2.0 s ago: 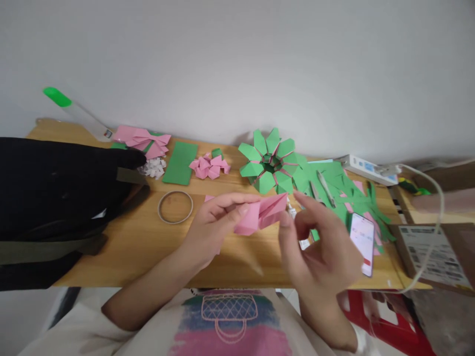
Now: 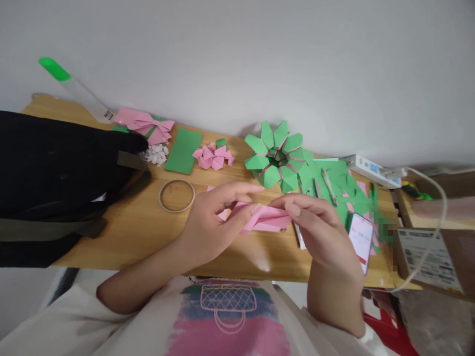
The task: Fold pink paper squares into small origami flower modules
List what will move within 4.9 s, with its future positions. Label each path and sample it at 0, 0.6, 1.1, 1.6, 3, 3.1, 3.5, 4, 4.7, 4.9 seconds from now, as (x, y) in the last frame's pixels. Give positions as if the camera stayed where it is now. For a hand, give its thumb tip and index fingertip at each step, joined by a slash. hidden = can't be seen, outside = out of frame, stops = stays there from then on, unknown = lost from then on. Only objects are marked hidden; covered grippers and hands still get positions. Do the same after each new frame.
folded pink paper module: (260, 218) (256, 222) (256, 224) (256, 210) (235, 220) (235, 223) (236, 227) (244, 233) (239, 226) (244, 229)
left hand: (256, 205)/(265, 195) (253, 203)/(257, 196) (254, 206)/(256, 205) (251, 197)/(256, 201) (232, 223)/(232, 213) (231, 224)/(232, 214) (231, 227)/(240, 223) (233, 229)/(241, 228) (229, 223)/(234, 219) (227, 226)/(236, 221)
right hand: (281, 203)/(274, 214) (266, 216)/(268, 224) (257, 213)/(266, 226) (263, 212)/(262, 219) (257, 229)/(251, 227) (259, 231)/(252, 232) (260, 235)/(257, 233) (261, 233)/(254, 242) (264, 244)/(261, 242) (267, 238)/(265, 236)

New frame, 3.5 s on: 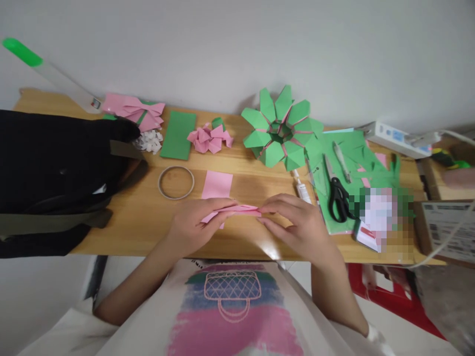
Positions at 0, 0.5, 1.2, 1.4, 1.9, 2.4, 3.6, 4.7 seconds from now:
folded pink paper module: (236, 210) (245, 216) (235, 210) (240, 213) (242, 219) (244, 217) (278, 231) (267, 213)
left hand: (230, 210)/(239, 205) (232, 212)/(242, 211) (226, 205)/(231, 201) (224, 209)/(231, 203) (227, 214)/(230, 205) (226, 212)/(230, 204) (280, 219)/(291, 225) (268, 205)/(270, 218)
right hand: (262, 216)/(259, 215) (263, 215)/(256, 224) (266, 226)/(262, 224) (268, 219)/(265, 217) (271, 220)/(274, 216) (269, 210)/(272, 205) (285, 220)/(289, 214) (273, 213)/(270, 213)

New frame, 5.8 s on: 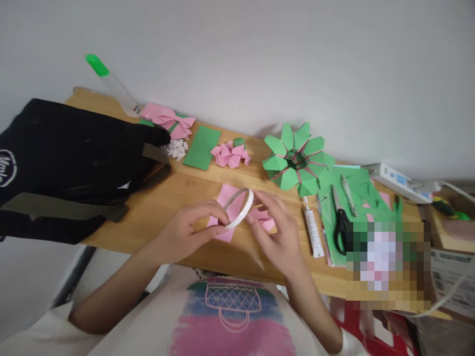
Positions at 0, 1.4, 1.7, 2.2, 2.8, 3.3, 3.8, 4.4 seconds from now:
roll of double-sided tape: (237, 209) (266, 237) (268, 232) (266, 225) (279, 224) (274, 235) (194, 191) (175, 194)
black-handled scissors: (341, 223) (341, 223) (346, 226) outside (364, 278) (361, 272) (348, 235) (341, 216)
left hand: (224, 226)/(225, 229) (252, 257)/(270, 227) (263, 249)/(275, 217) (266, 245)/(276, 204) (272, 246)/(307, 191) (280, 252)/(310, 216) (197, 201)/(217, 184) (243, 220)/(254, 206)
right hand: (250, 217)/(251, 190) (345, 229)/(342, 226) (343, 241)/(347, 242) outside/(396, 263) (343, 293)/(346, 280) (352, 287)/(363, 293) unknown

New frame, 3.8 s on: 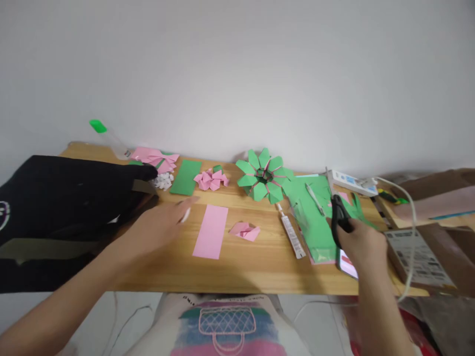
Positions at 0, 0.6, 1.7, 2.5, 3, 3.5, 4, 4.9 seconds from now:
roll of double-sided tape: (180, 214) (163, 220) stops
black-handled scissors: (311, 227) (312, 218) stops
left hand: (183, 220)/(200, 204) (221, 226)/(230, 214) (237, 256)/(246, 249) (240, 254)/(247, 234) (240, 255)/(246, 233) (240, 260)/(246, 232) stops

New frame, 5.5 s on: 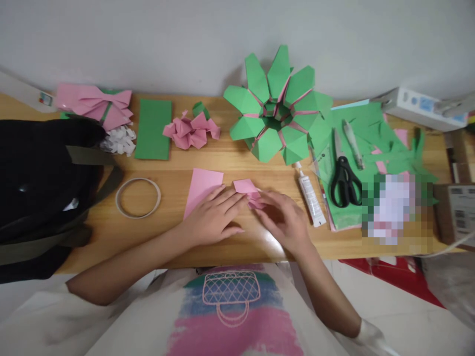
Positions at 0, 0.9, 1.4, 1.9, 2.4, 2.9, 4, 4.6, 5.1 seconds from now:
left hand: (244, 229)/(247, 197) (243, 226)/(248, 200) (243, 226)/(249, 201) (243, 226)/(247, 203) (243, 225)/(249, 202) (243, 225)/(247, 203) (243, 226)/(248, 201) (242, 224)/(247, 200) (238, 219)/(244, 199)
right hand: (261, 208)/(260, 195) (256, 194)/(255, 198) (255, 195)/(256, 198) (255, 196)/(258, 198) (255, 197)/(258, 199) (254, 196)/(258, 197) (255, 197)/(257, 204) (262, 199)/(252, 196) (261, 198)/(252, 198)

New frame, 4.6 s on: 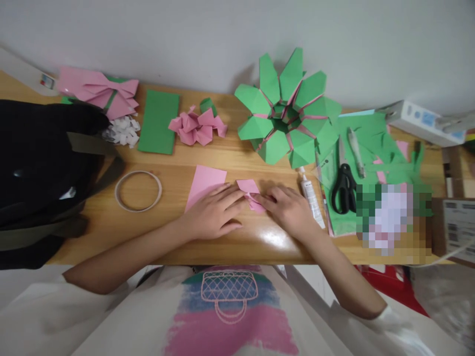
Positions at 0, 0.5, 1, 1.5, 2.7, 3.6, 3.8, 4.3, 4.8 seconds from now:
folded pink paper module: (250, 194) (249, 194) (249, 194) (251, 195) (253, 195) (229, 249) (213, 276) hidden hidden
left hand: (242, 224)/(248, 201) (238, 219)/(245, 199) (238, 218)/(245, 200) (240, 221)/(245, 199) (244, 226)/(253, 192) (216, 262)/(229, 209) (210, 287)/(229, 212) unknown
right hand: (264, 200)/(253, 197) (263, 200)/(254, 199) (267, 203)/(259, 198) (270, 206)/(259, 200) (255, 209)/(254, 195) (263, 264)/(265, 273) (264, 292)/(256, 309) unknown

